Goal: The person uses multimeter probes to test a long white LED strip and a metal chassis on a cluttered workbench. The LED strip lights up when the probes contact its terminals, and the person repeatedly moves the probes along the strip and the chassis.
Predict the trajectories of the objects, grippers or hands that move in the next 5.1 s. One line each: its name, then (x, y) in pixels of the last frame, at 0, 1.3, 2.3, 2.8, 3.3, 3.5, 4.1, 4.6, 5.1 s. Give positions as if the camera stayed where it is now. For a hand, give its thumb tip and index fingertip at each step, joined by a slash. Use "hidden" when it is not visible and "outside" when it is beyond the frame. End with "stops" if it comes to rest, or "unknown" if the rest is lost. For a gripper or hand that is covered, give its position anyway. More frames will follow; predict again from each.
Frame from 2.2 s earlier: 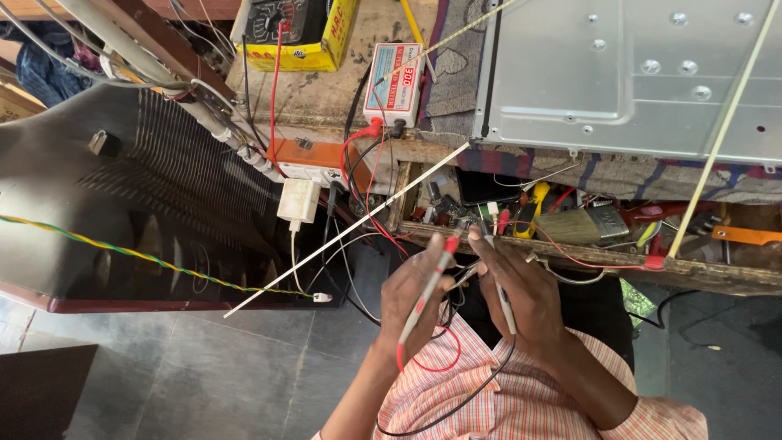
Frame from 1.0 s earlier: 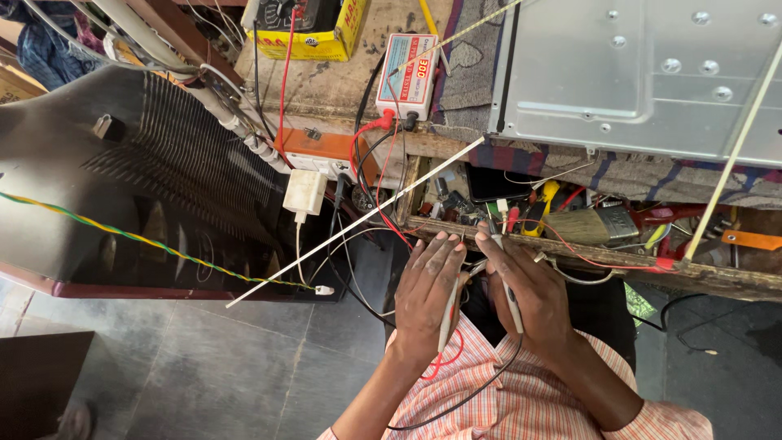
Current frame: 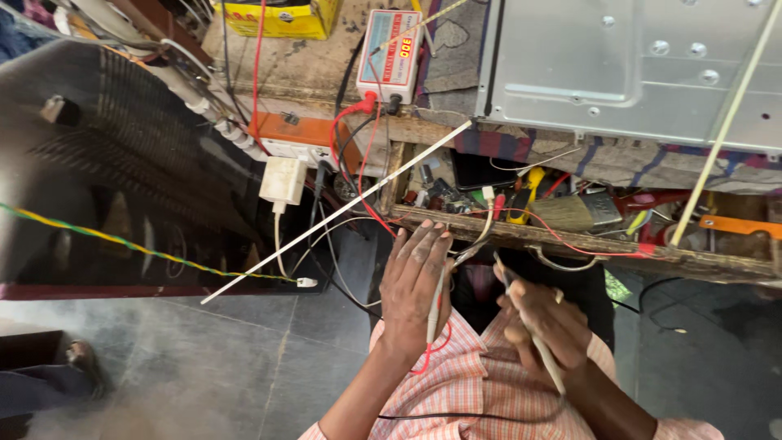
grey test probe with black lead: (534, 332) (626, 310) (598, 318) (606, 317) (617, 308) (609, 313) (628, 345) (625, 321) (655, 317)
right hand: (503, 326)/(513, 298) (573, 291)/(578, 275) (558, 292)/(564, 280) (552, 295)/(555, 284) (565, 303)/(544, 285) (570, 297)/(543, 274) (569, 315)/(566, 289) (576, 292)/(581, 272) (598, 309)/(592, 281)

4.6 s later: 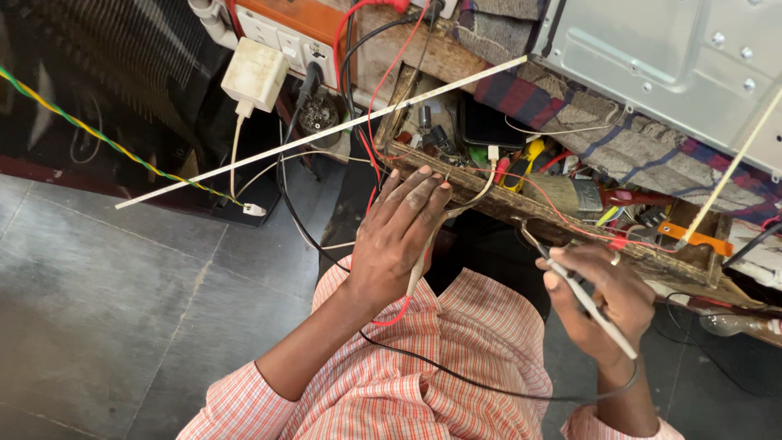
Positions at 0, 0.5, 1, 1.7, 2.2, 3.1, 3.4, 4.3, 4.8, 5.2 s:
grey test probe with black lead: (586, 302) (601, 302) (595, 290) (596, 291) (580, 286) (626, 324) (637, 318) (652, 328) (680, 317) (682, 309)
long LED strip with red tape: (734, 163) (734, 163) (734, 163) (734, 163) (734, 163) (734, 163) (734, 163) (759, 93) outside outside
right hand: (548, 269)/(558, 251) (553, 287)/(554, 261) (543, 271)/(549, 260) (543, 270)/(546, 260) (532, 268)/(535, 260) (579, 269)/(697, 228) (598, 257)/(654, 214) (592, 263)/(632, 239) (607, 263)/(646, 239) (623, 270)/(659, 235)

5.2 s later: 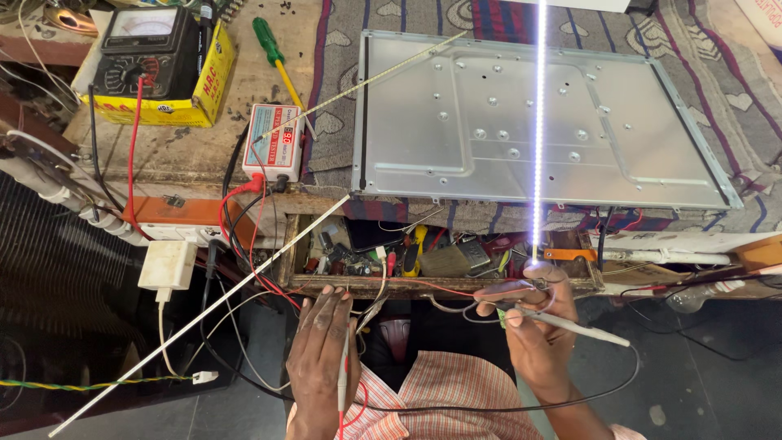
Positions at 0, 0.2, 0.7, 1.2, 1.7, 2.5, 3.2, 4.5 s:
grey test probe with black lead: (569, 325) (564, 322) (559, 322) (558, 321) (558, 318) (557, 323) (555, 329) (468, 378)
long LED strip with red tape: (539, 128) (543, 130) (548, 115) (544, 120) (545, 110) (535, 124) (522, 155) (521, 168)
right hand: (513, 311)/(528, 270) (512, 311)/(525, 270) (506, 312)/(518, 270) (505, 311)/(515, 271) (506, 307)/(519, 269) (502, 312)/(515, 281) (500, 317)/(532, 256) (447, 372)/(434, 334)

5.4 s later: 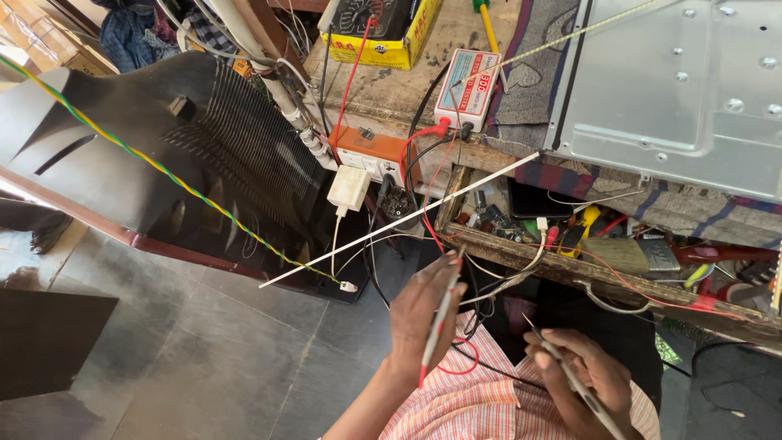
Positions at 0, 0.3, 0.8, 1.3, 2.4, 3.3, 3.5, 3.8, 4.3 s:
grey test probe with red lead: (440, 318) (457, 306) (453, 304) (441, 291) (461, 310) (450, 309) stops
grey test probe with black lead: (579, 386) (561, 381) (559, 381) (550, 374) (542, 374) (554, 357) (552, 358) (548, 360) (529, 334)
left hand: (462, 284)/(454, 261) (475, 272)/(471, 244) (471, 270)/(465, 243) (466, 266)/(459, 242) (480, 281)/(473, 250) (482, 283)/(473, 250) (488, 286)/(471, 249) (485, 285)/(469, 248) (475, 280)/(467, 249)
right hand: (542, 357)/(544, 331) (521, 354)/(525, 324) (518, 355)/(520, 326) (510, 349)/(508, 324) (501, 354)/(500, 330) (513, 335)/(511, 306) (509, 338)/(507, 310) (507, 339)/(505, 313) (489, 318)/(486, 295)

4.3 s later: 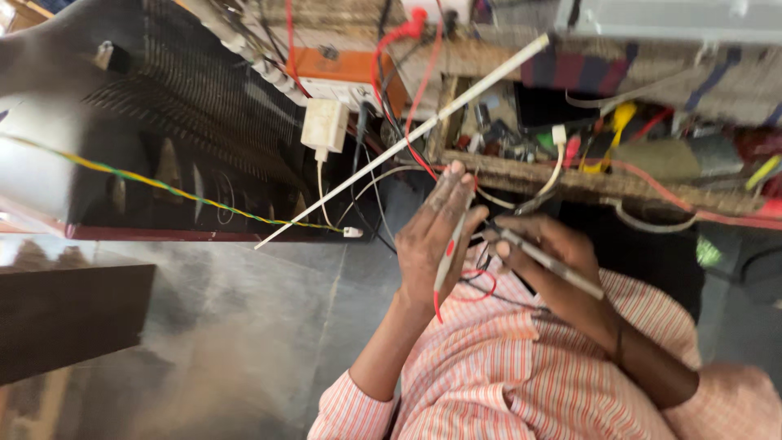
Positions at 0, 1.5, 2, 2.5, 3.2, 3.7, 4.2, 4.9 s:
grey test probe with red lead: (451, 246) (439, 235) (438, 237) (434, 235) (438, 237) (443, 230) stops
grey test probe with black lead: (549, 262) (493, 245) (484, 248) (483, 241) (496, 240) (503, 233) (513, 228) (522, 231)
left hand: (481, 213)/(468, 178) (467, 203)/(464, 176) (465, 203)/(459, 175) (463, 201)/(455, 176) (465, 205)/(462, 178) stops
right hand: (503, 249)/(498, 224) (457, 239)/(447, 213) (449, 241)/(448, 213) (448, 234)/(446, 214) (453, 244)/(452, 227) (456, 234)/(455, 222) (471, 229)/(462, 218) (470, 230)/(459, 218)

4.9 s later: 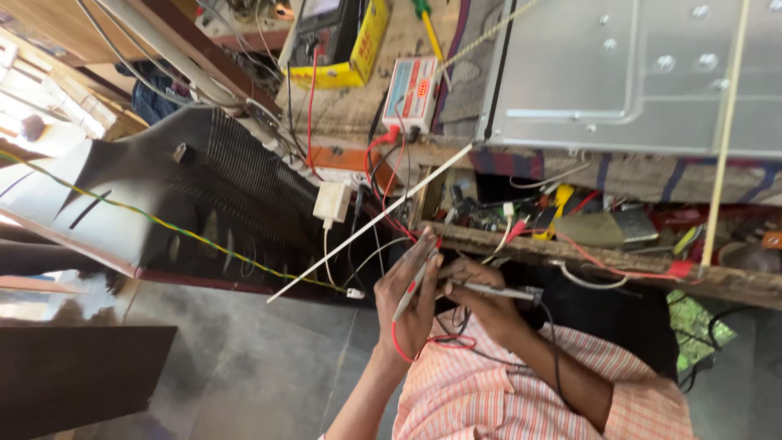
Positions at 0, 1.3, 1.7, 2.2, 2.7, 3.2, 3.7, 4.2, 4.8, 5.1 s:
grey test probe with red lead: (414, 284) (409, 283) (410, 284) (408, 284) (425, 295) (426, 296) stops

